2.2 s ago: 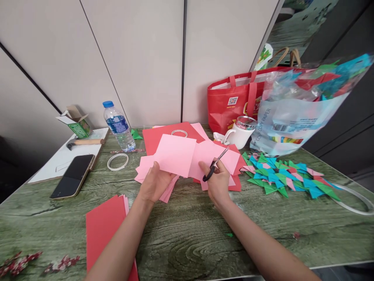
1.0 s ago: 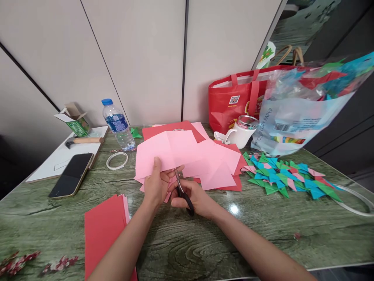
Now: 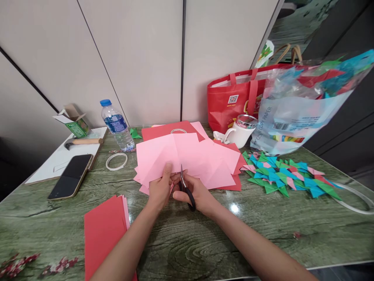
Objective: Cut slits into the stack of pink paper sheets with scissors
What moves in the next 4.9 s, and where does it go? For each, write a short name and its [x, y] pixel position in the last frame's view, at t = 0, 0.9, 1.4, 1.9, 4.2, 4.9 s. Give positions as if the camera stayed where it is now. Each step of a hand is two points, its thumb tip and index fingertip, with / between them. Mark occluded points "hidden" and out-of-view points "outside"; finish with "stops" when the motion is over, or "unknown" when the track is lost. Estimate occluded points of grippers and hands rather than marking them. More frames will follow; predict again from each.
creased pink paper sheet: [171, 155] [171, 155] [171, 154] [171, 154] [151, 159] [152, 159]
left hand: [174, 164]/[177, 167] [174, 164]/[176, 166] [170, 164]/[173, 164] [171, 163]/[175, 165] [154, 162]/[150, 157] [155, 162]/[152, 156]

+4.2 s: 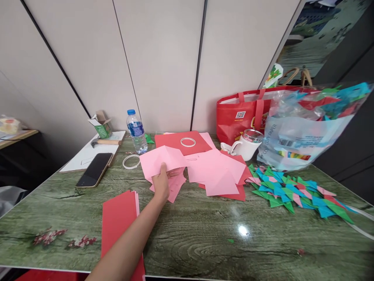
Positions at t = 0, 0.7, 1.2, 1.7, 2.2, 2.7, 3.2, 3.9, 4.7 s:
black-handled scissors: hidden hidden [186, 198] [191, 192] [194, 190] [195, 188] stops
creased pink paper sheet: [164, 160] [165, 160] [172, 156] [176, 159] [183, 163] [184, 163] [187, 164] stops
left hand: [166, 163]/[162, 159] [167, 163]/[165, 158] [172, 161]/[170, 155] [175, 163]/[174, 157] [182, 168]/[182, 169] [183, 168]/[184, 169] [186, 169]/[186, 171] [186, 170]/[186, 169] [187, 170]/[188, 177]

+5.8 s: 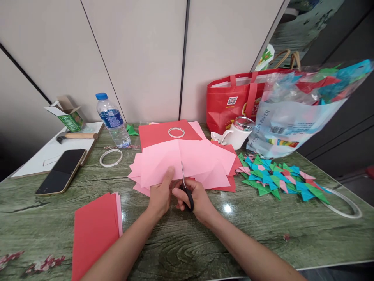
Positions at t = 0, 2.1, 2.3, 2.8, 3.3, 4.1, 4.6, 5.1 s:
creased pink paper sheet: [176, 160] [161, 151] [169, 155] stops
left hand: [172, 168]/[176, 173] [163, 163]/[169, 168] [168, 167]/[172, 172] [170, 167]/[169, 165] [172, 165]/[171, 166] [171, 165]/[171, 166] [170, 165]/[169, 166] [170, 167]/[169, 168]
right hand: [173, 191]/[176, 192] [171, 202]/[167, 193] [172, 199]/[169, 189] [173, 197]/[169, 187] [172, 196]/[169, 187] [172, 196]/[170, 188] [172, 194]/[171, 190] [172, 193]/[173, 192]

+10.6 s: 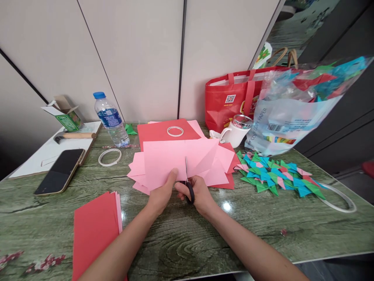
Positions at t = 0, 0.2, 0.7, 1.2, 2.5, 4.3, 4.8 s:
black-handled scissors: [188, 182] [187, 182] [187, 182] [195, 171] [191, 175] hidden [197, 173]
creased pink paper sheet: [178, 161] [178, 161] [178, 161] hidden [156, 162] hidden hidden
cut pink paper square: hidden hidden hidden [211, 152] [234, 165] stops
creased pink paper sheet: hidden hidden hidden hidden [193, 161] [175, 167] [173, 160]
right hand: [173, 185]/[179, 191] [173, 185]/[181, 193] [174, 186]/[182, 194] [186, 169]/[185, 172] [181, 172]/[180, 175] unknown

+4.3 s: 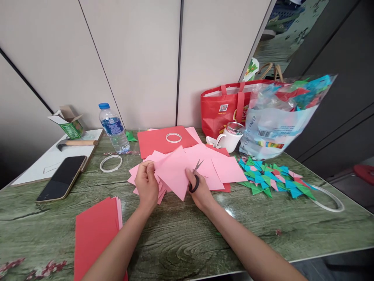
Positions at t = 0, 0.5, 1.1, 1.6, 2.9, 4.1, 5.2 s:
black-handled scissors: hidden [195, 177] [198, 175] [206, 171] [174, 199] [181, 192] [180, 191]
creased pink paper sheet: [175, 171] [173, 164] [165, 164] [176, 166] hidden [166, 161] [166, 162]
left hand: [152, 165]/[156, 167] [156, 166]/[158, 169] [153, 160]/[159, 156] [158, 162]/[160, 163] unknown

